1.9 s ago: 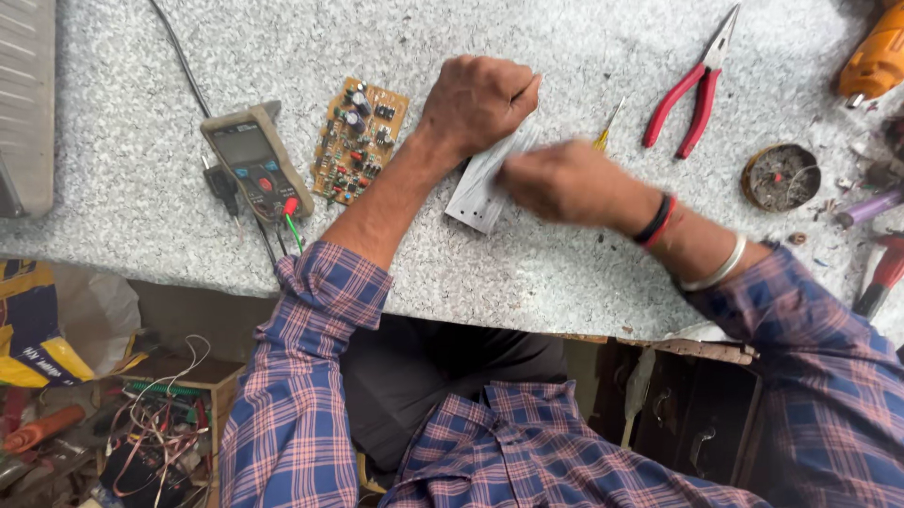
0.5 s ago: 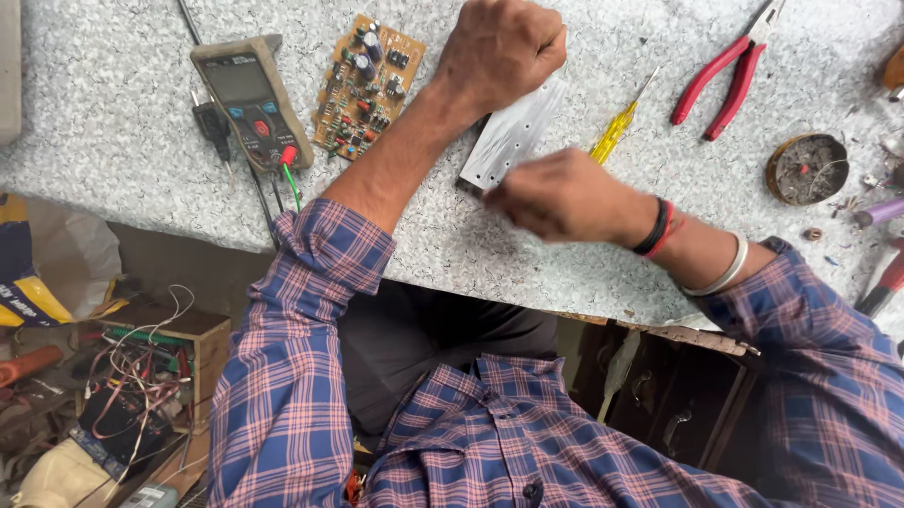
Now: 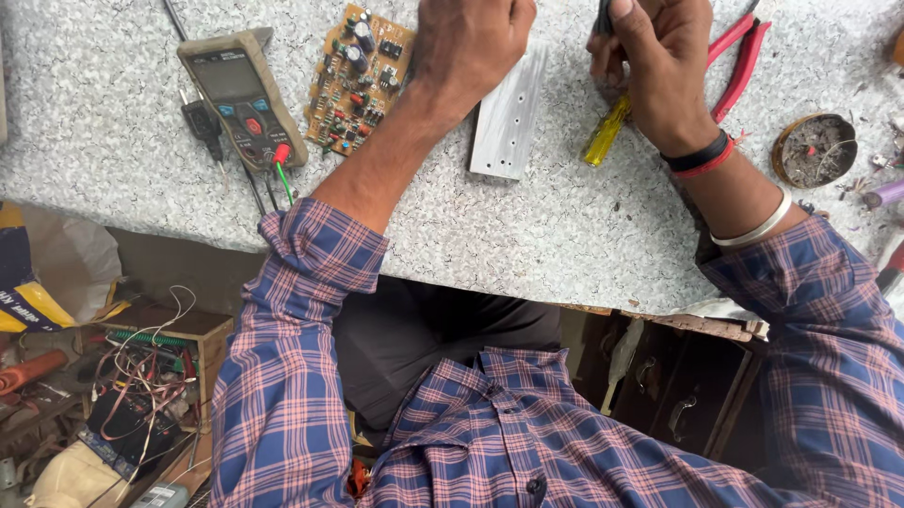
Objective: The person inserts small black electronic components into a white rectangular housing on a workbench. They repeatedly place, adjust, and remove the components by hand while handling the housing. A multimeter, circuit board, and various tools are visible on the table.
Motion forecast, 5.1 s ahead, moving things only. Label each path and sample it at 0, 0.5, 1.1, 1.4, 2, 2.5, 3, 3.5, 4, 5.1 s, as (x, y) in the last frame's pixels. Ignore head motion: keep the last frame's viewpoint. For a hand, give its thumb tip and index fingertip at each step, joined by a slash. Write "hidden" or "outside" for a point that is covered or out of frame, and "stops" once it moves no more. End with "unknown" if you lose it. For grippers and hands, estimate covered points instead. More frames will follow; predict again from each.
silver rectangular metal housing with holes: (507, 113) (507, 113) (507, 113) (507, 113) (507, 113) (521, 112) (542, 90) (539, 76) (532, 92) (523, 127)
small flat black piece: (605, 17) (610, 2) (586, 29) (594, 22) (575, 55) (569, 56) (602, 11) (548, 126) hidden hidden
right hand: (622, 3)/(615, 38) outside/(609, 8) (603, 28)/(590, 10) (610, 20)/outside (589, 42)/(576, 23) (576, 68)/(572, 43) (596, 19)/(601, 3) (550, 137)/(542, 121) (523, 139)/(521, 129) (533, 129)/(531, 118)

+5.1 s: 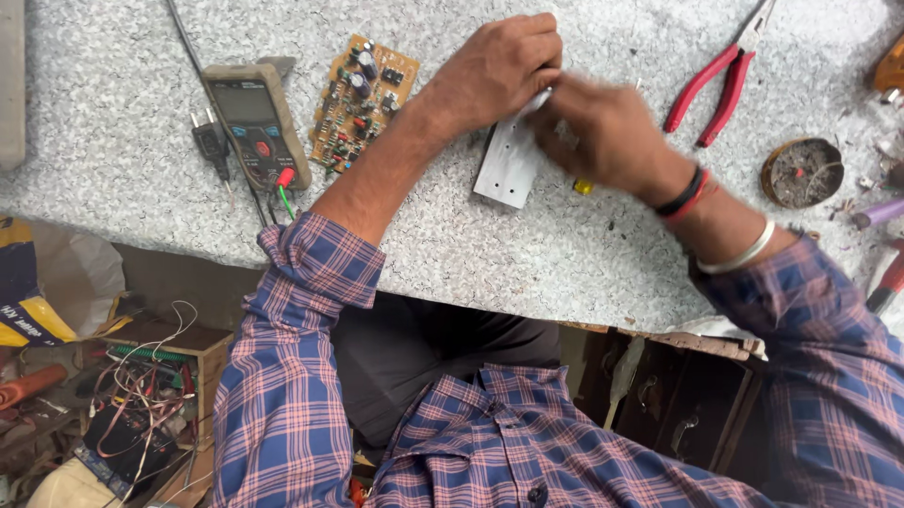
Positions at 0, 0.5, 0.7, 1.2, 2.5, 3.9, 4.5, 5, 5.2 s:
silver rectangular metal housing with holes: (517, 148) (515, 140) (511, 151) (512, 141) (519, 133) (528, 140) (510, 162) (516, 167) (525, 149)
left hand: (561, 79)/(543, 67) (561, 84)/(542, 67) (561, 82)/(544, 69) (562, 82)/(543, 71) (567, 86)/(547, 72) (567, 87)/(548, 78) (573, 92)/(560, 84) stops
right hand: (524, 151)/(523, 140) (516, 151)/(522, 145) (514, 149)/(519, 146) (501, 171)/(499, 162) (490, 183)/(500, 175) (496, 190)/(508, 182) (511, 181)/(517, 170) (519, 184)/(524, 172) (524, 179)/(530, 167)

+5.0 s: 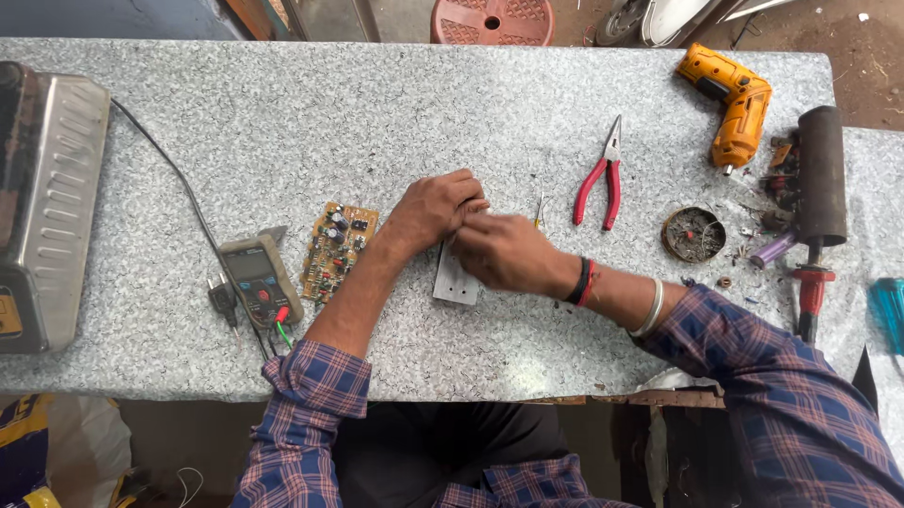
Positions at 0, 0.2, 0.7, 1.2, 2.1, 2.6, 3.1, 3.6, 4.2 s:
silver rectangular metal housing with holes: (453, 262) (457, 248) (454, 249) (461, 244) (462, 245) (450, 252) (450, 257) (444, 260) (452, 255)
left hand: (485, 203)/(476, 201) (485, 204)/(476, 201) (484, 202)/(474, 200) (486, 204)/(477, 199) (493, 231)/(481, 202) (480, 196)/(462, 200) (479, 198)/(455, 204) (485, 212)/(454, 215) (493, 217)/(461, 216)
right hand: (457, 274)/(458, 264) (462, 270)/(463, 260) (460, 271)/(464, 257) (454, 294)/(451, 280) (474, 287)/(439, 272) (459, 276)/(459, 258) (462, 260)/(442, 240) (455, 274)/(459, 258) (455, 289)/(462, 280)

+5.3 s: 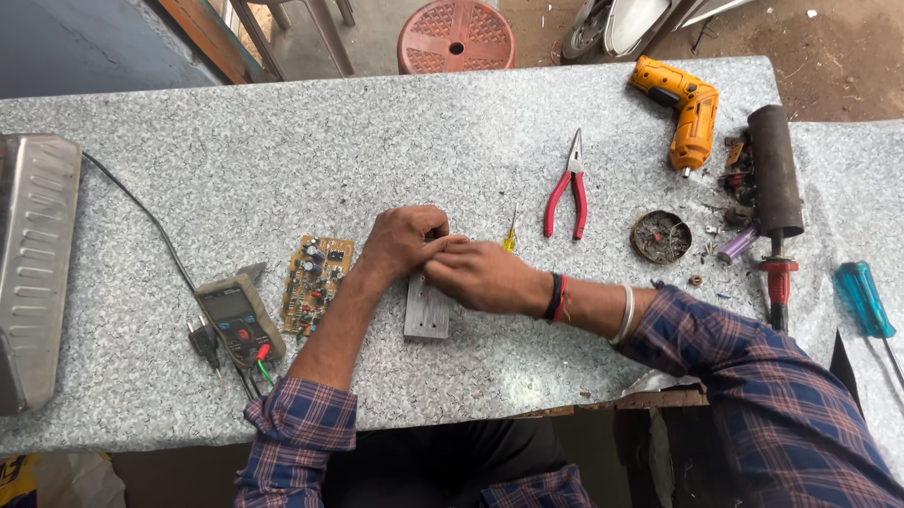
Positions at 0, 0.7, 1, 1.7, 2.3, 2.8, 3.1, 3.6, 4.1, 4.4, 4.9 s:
silver rectangular metal housing with holes: (427, 292) (426, 285) (429, 285) (422, 285) (422, 286) (427, 290) (424, 292) (413, 293) (411, 289) stops
left hand: (465, 242)/(435, 241) (463, 241)/(434, 241) (465, 242)/(436, 240) (462, 238)/(432, 240) (462, 237)/(432, 240) (452, 232)/(433, 235) (449, 231)/(432, 234) (444, 236)/(428, 237) (438, 232)/(420, 233) (436, 229)/(418, 230) (431, 227)/(415, 228)
right hand: (433, 306)/(436, 296) (433, 304)/(436, 296) (435, 310)/(437, 302) (435, 298)/(445, 291) (433, 304)/(441, 297) (431, 283)/(432, 269) (440, 282)/(423, 256) (434, 289)/(425, 282) (425, 298)/(425, 275) (442, 289)/(427, 270) (423, 281)/(428, 263)

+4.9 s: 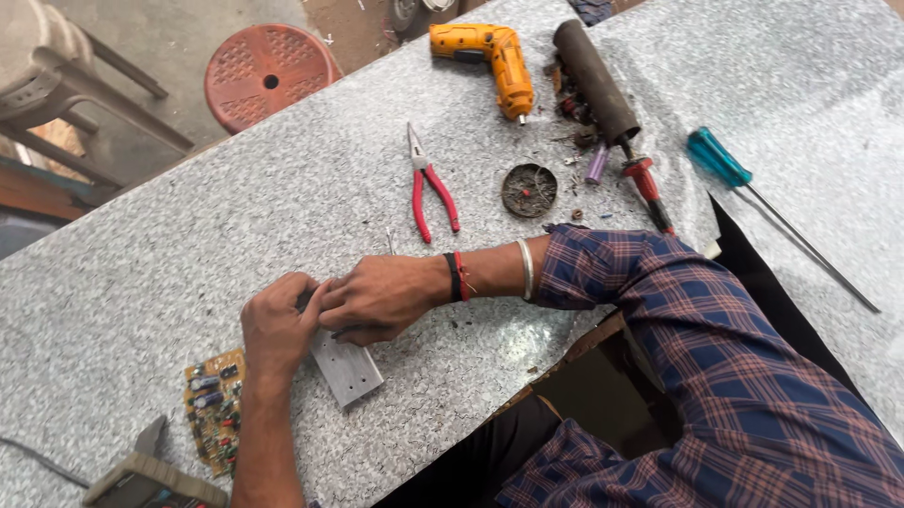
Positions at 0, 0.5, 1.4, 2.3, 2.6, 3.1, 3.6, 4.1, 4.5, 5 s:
right hand: (348, 346)/(344, 326) (344, 334)/(327, 318) (353, 364)/(355, 351) (348, 351)/(349, 340) (353, 363)/(349, 353) (350, 355)/(343, 344) (350, 362)/(343, 348) (352, 362)/(345, 347) (347, 353)/(340, 338) (352, 368)/(344, 353)

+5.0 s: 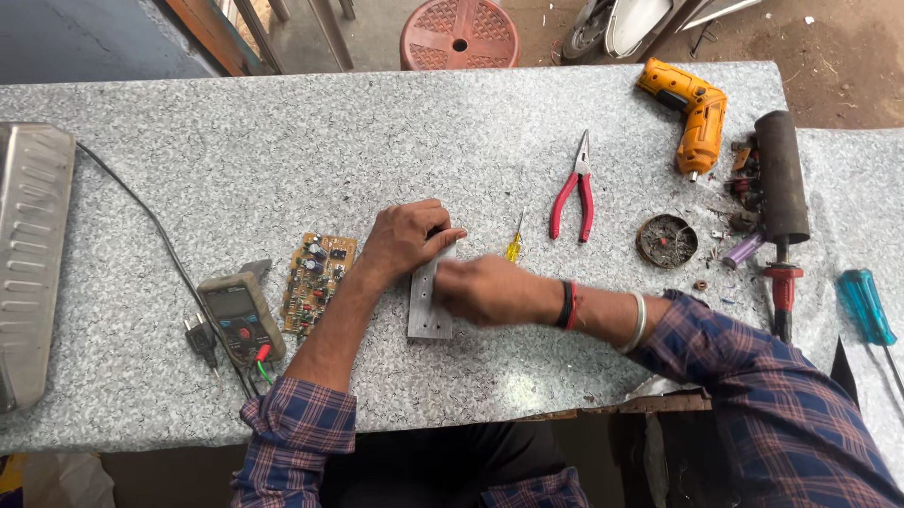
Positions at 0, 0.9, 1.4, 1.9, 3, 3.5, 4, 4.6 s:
right hand: (443, 299)/(444, 284) (444, 292)/(444, 279) (445, 283)/(450, 275) (442, 285)/(448, 274) (439, 288)/(438, 274) (446, 290)/(443, 279) (439, 276)/(443, 266) (436, 293)/(435, 280)

